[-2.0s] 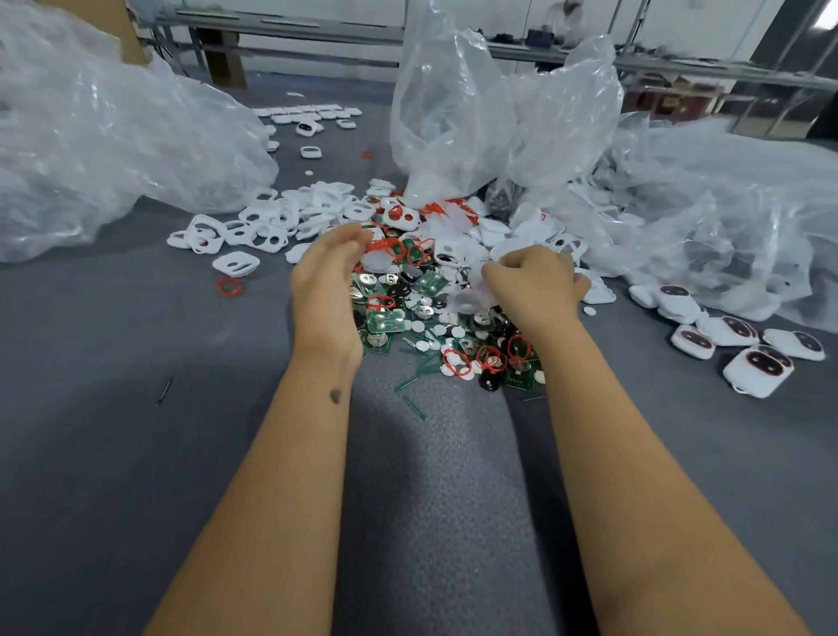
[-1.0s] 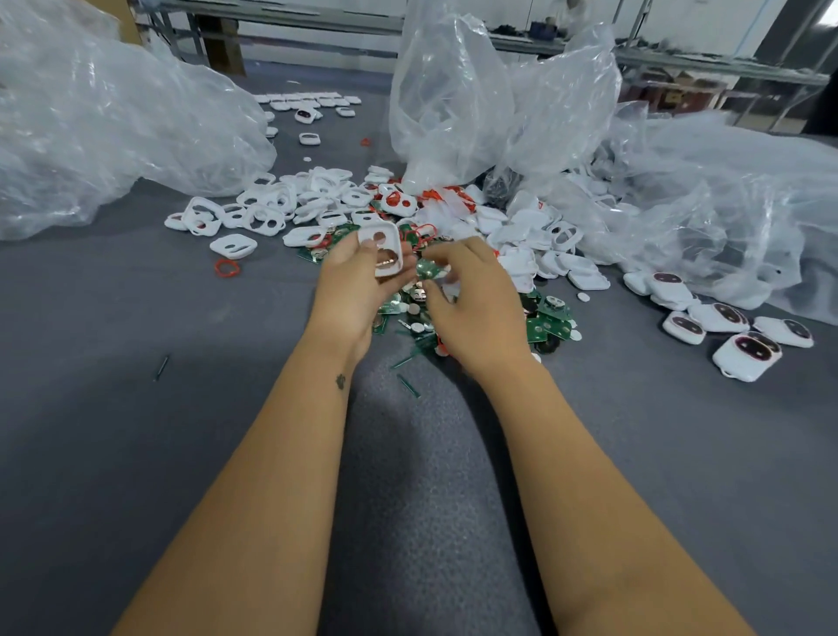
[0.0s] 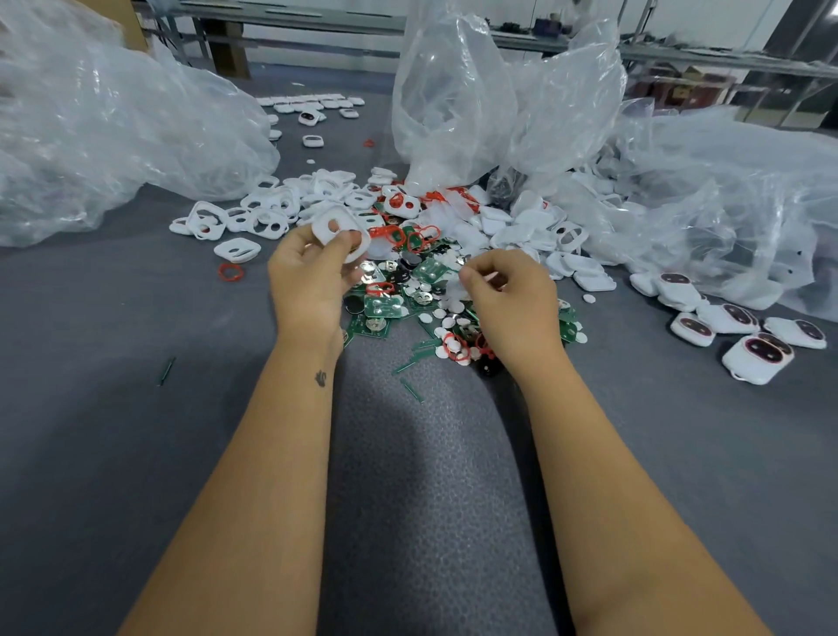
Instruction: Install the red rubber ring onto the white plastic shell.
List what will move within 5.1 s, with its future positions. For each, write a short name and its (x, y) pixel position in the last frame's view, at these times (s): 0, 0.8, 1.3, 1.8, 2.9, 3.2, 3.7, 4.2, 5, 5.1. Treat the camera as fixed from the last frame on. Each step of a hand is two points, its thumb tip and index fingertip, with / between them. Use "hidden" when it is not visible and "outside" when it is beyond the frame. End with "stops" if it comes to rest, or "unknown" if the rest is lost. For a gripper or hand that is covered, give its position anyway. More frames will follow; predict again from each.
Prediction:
white plastic shell: (340, 231) (419, 249) (444, 264) (444, 256) (437, 254) (440, 264) (442, 254) (446, 254) (435, 253) (437, 254)
red rubber ring: hidden hidden (481, 249) (471, 264) (453, 262) (451, 275) (456, 263) (461, 262) (451, 259) (454, 260)
left hand: (352, 236)/(344, 225) (419, 256)/(421, 236) (442, 269)/(454, 257) (444, 265)/(464, 247) (443, 276)/(425, 244) (438, 255)/(452, 250) (437, 251)/(446, 230) (447, 255)/(461, 252) stops
right hand: (467, 269)/(460, 279) (454, 287)/(452, 287) (467, 271)/(471, 260) (453, 283)/(465, 245) (442, 282)/(454, 252) (441, 289)/(448, 254) (450, 280)/(464, 244) (452, 285)/(462, 241) (458, 265)/(454, 236) (459, 266)/(457, 238)

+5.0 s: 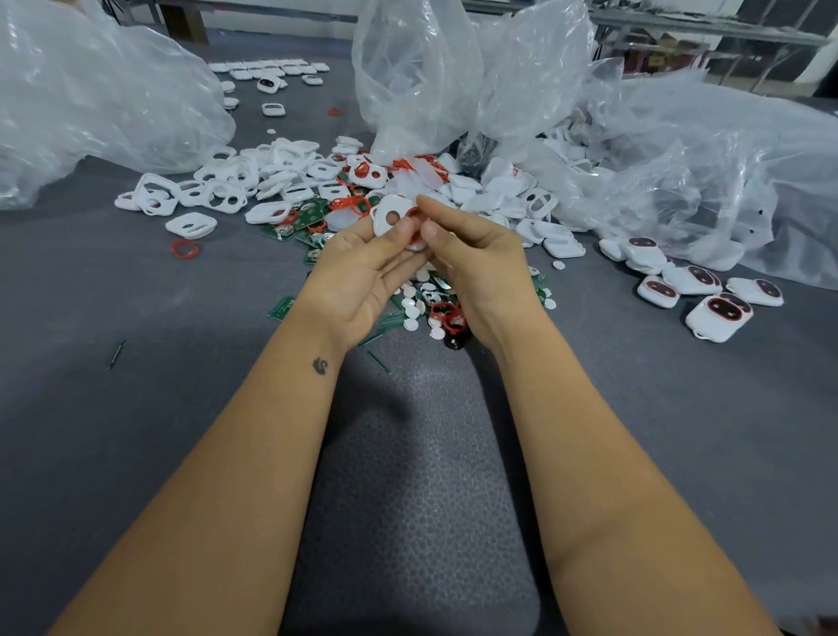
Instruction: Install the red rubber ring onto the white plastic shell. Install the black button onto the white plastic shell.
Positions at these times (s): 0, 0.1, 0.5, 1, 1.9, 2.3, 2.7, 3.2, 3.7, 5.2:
white plastic shell: (398, 220) (400, 221) (404, 228) (403, 232) (392, 228) (402, 235) (403, 237) (399, 233) (393, 227) (350, 207)
red rubber ring: (415, 227) (418, 228) (417, 234) (415, 239) (407, 235) (416, 240) (419, 244) (414, 240) (409, 232) (363, 214)
left hand: (410, 223)/(422, 211) (414, 224)/(426, 213) (412, 230)/(425, 218) (410, 233)/(420, 224) (392, 225)/(411, 233) (398, 228)/(412, 236) (402, 232)/(415, 243) (397, 228)/(414, 230) (402, 228)/(415, 225) (371, 217)/(371, 207)
right hand: (423, 233)/(417, 202) (423, 233)/(420, 204) (420, 235)/(421, 213) (420, 243)/(415, 223) (417, 241)/(416, 244) (414, 249)/(433, 231) (415, 254)/(432, 236) (409, 257)/(420, 230) (426, 240)/(429, 192) (478, 242)/(457, 246)

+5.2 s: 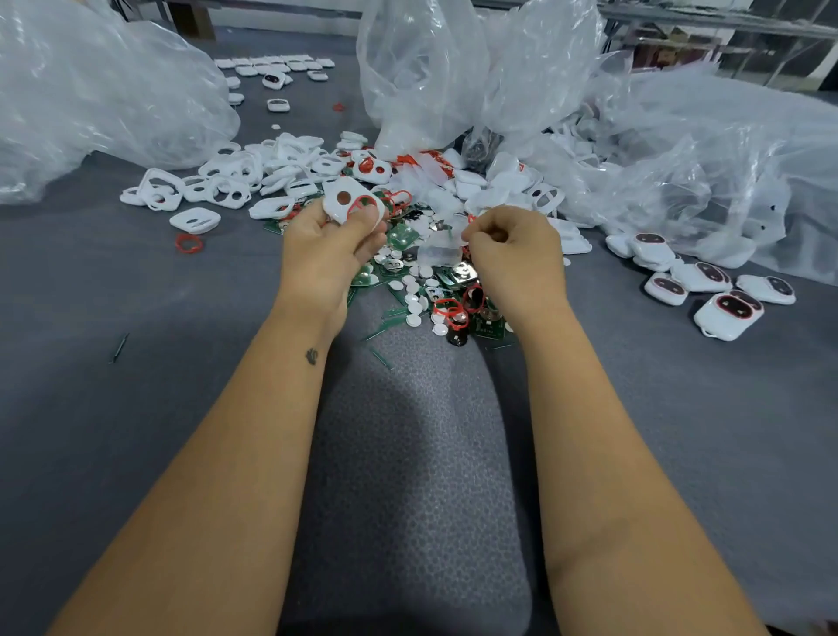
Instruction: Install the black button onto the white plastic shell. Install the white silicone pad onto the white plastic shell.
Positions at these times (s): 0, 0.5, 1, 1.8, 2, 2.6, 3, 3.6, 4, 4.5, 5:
white plastic shell: (352, 202) (357, 208) (370, 208) (400, 214) (403, 216) (415, 230) (421, 223) (423, 219) (374, 215) (349, 206) (364, 212)
red rubber ring: (365, 208) (369, 215) (381, 216) (406, 225) (410, 226) (419, 241) (423, 238) hidden hidden hidden hidden
black oval button: hidden hidden hidden (452, 218) (451, 213) (420, 244) (424, 240) (400, 228) (384, 221) (359, 215) (374, 221)
left hand: (373, 212)/(373, 202) (377, 217)/(374, 206) (388, 223)/(384, 206) (417, 234)/(414, 205) (419, 237)/(414, 205) (428, 254)/(426, 223) (417, 247)/(423, 237) (417, 231)/(434, 229) (384, 225)/(393, 216) (354, 219)/(368, 206) (365, 227)/(379, 212)
right hand: (481, 237)/(460, 242) (505, 261)/(514, 268) (487, 263)/(478, 257) (466, 233)/(457, 218) (458, 233)/(462, 205) (446, 251)/(433, 216) (435, 241)/(429, 229) (425, 244)/(430, 216) (477, 222)/(472, 191) (415, 274)/(412, 276) (387, 274)/(393, 269)

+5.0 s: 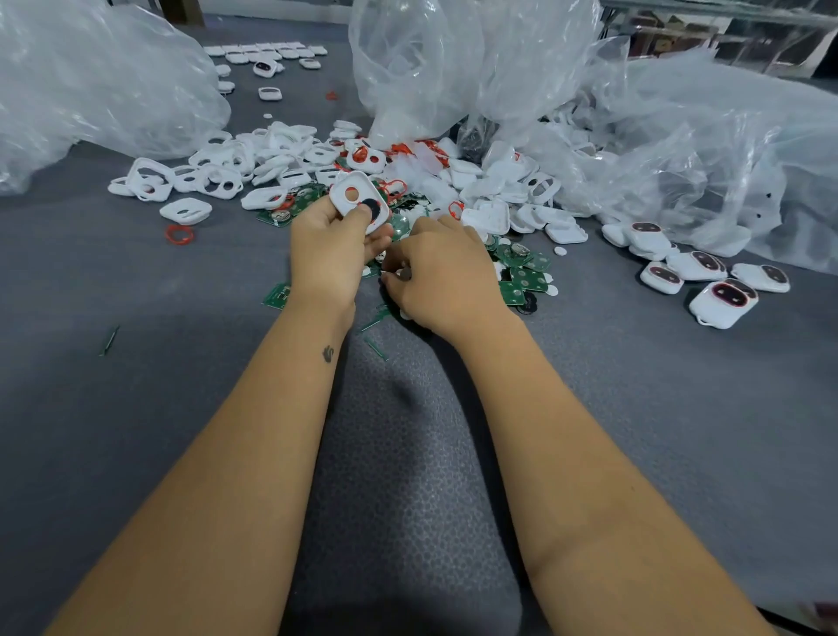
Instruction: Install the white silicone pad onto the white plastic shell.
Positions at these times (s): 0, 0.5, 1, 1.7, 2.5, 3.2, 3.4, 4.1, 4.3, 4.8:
white plastic shell: (359, 201) (381, 215) (419, 236) (419, 236) (416, 236) (402, 222) (405, 227) (391, 226) (385, 220) (360, 209)
black oval button: (369, 210) (390, 224) (426, 247) (428, 247) (420, 242) (413, 237) (416, 242) (398, 235) (393, 231) (370, 220)
small white round button: hidden (428, 211) (442, 204) (423, 227) hidden hidden hidden (384, 215) (380, 208) (352, 199)
left hand: (360, 216)/(374, 201) (383, 226)/(398, 214) (418, 244)/(442, 228) (421, 242)/(446, 231) (416, 251)/(445, 244) (411, 236)/(426, 211) (415, 240)/(428, 216) (395, 222)/(407, 220) (387, 217)/(400, 212) (360, 208)/(374, 201)
right hand: (383, 264)/(388, 259) (435, 222)/(421, 210) (446, 214)/(441, 196) (432, 228)/(425, 224) (422, 232)/(425, 211) (406, 215)/(403, 200) (409, 219)/(400, 214) (517, 179)/(491, 191) (554, 207)/(536, 194) (445, 229)/(426, 206)

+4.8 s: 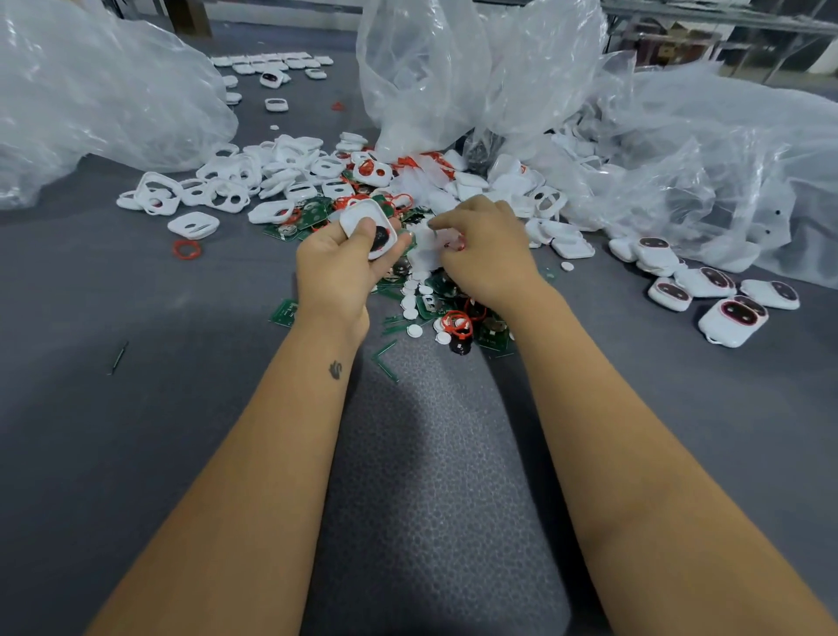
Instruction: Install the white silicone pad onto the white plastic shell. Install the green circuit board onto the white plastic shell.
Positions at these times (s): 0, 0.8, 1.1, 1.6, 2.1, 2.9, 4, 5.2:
white plastic shell: (368, 227) (387, 242) (395, 244) (404, 256) (410, 250) (418, 256) (424, 255) (239, 230)
black oval button: (377, 237) (392, 252) (402, 253) (406, 261) hidden hidden (430, 265) (253, 235)
small white round button: (360, 216) (381, 230) (390, 234) hidden hidden hidden hidden hidden
translucent white silicone pad: (429, 240) (464, 227) (466, 228) (451, 241) (443, 241) (435, 239) (425, 256) (245, 233)
left hand: (367, 226)/(382, 219) (387, 239)/(401, 233) (396, 242)/(411, 239) (407, 244)/(432, 238) (427, 246)/(428, 245) (422, 242)/(442, 246) (401, 230)/(435, 237) (250, 224)/(248, 213)
right hand: (452, 245)/(433, 222) (480, 223)/(475, 223) (484, 224)/(481, 226) (472, 235)/(463, 231) (452, 243)/(450, 231) (442, 236)/(443, 229) (422, 250)/(425, 249) (296, 324)/(299, 300)

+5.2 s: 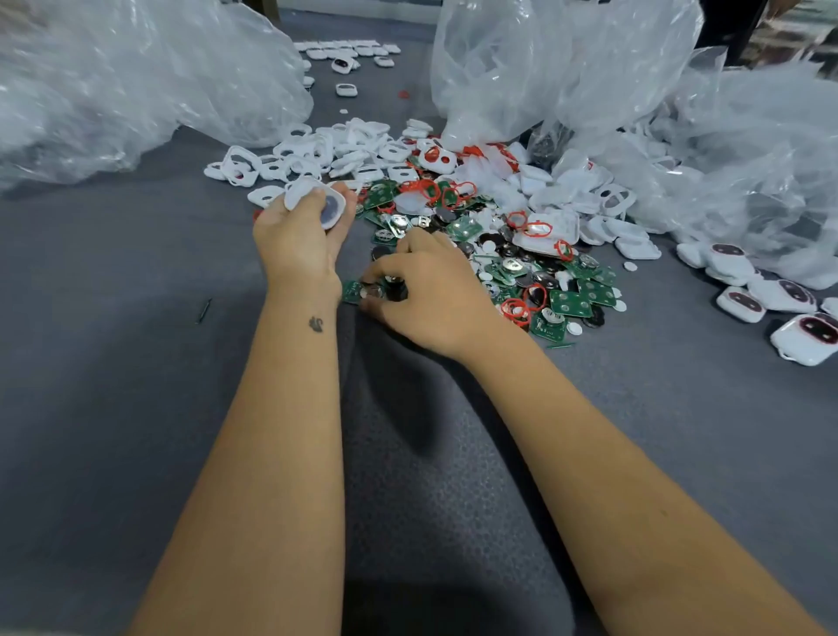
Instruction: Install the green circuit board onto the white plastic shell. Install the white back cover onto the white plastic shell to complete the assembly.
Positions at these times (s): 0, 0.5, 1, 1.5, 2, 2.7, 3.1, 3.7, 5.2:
white plastic shell: (316, 203) (331, 208) (330, 211) (330, 212) (344, 212) (435, 219) (448, 217) (340, 205) (463, 232)
black oval button: (327, 208) (338, 214) (338, 216) (338, 217) (351, 219) (446, 223) (459, 225) (349, 208) (469, 236)
translucent white silicone pad: (321, 206) (335, 211) (334, 214) (334, 215) (348, 216) (439, 220) (449, 218) (344, 207) (464, 233)
green circuit board: (359, 292) (374, 297) (389, 308) (389, 308) (389, 308) (389, 308) (389, 308) (389, 308) hidden
green circuit board: hidden hidden (384, 269) (407, 276) (405, 270) (486, 211) (474, 218) (541, 259) hidden
green circuit board: hidden hidden (399, 245) (399, 245) (399, 245) hidden hidden (395, 239) (490, 215)
left hand: (325, 198)/(325, 187) (332, 204)/(335, 193) (331, 210)/(335, 195) (331, 211)/(334, 197) (340, 214)/(348, 198) (429, 216)/(432, 202) (434, 207)/(446, 203) (329, 213)/(331, 192) (452, 214)/(468, 199)
right hand: (360, 295)/(363, 274) (340, 305)/(404, 285) (386, 268)/(422, 290) (446, 272)/(395, 251) (374, 267)/(430, 272) (495, 229)/(496, 199) (488, 235)/(486, 215) (415, 246)/(414, 241) (490, 229)/(502, 200)

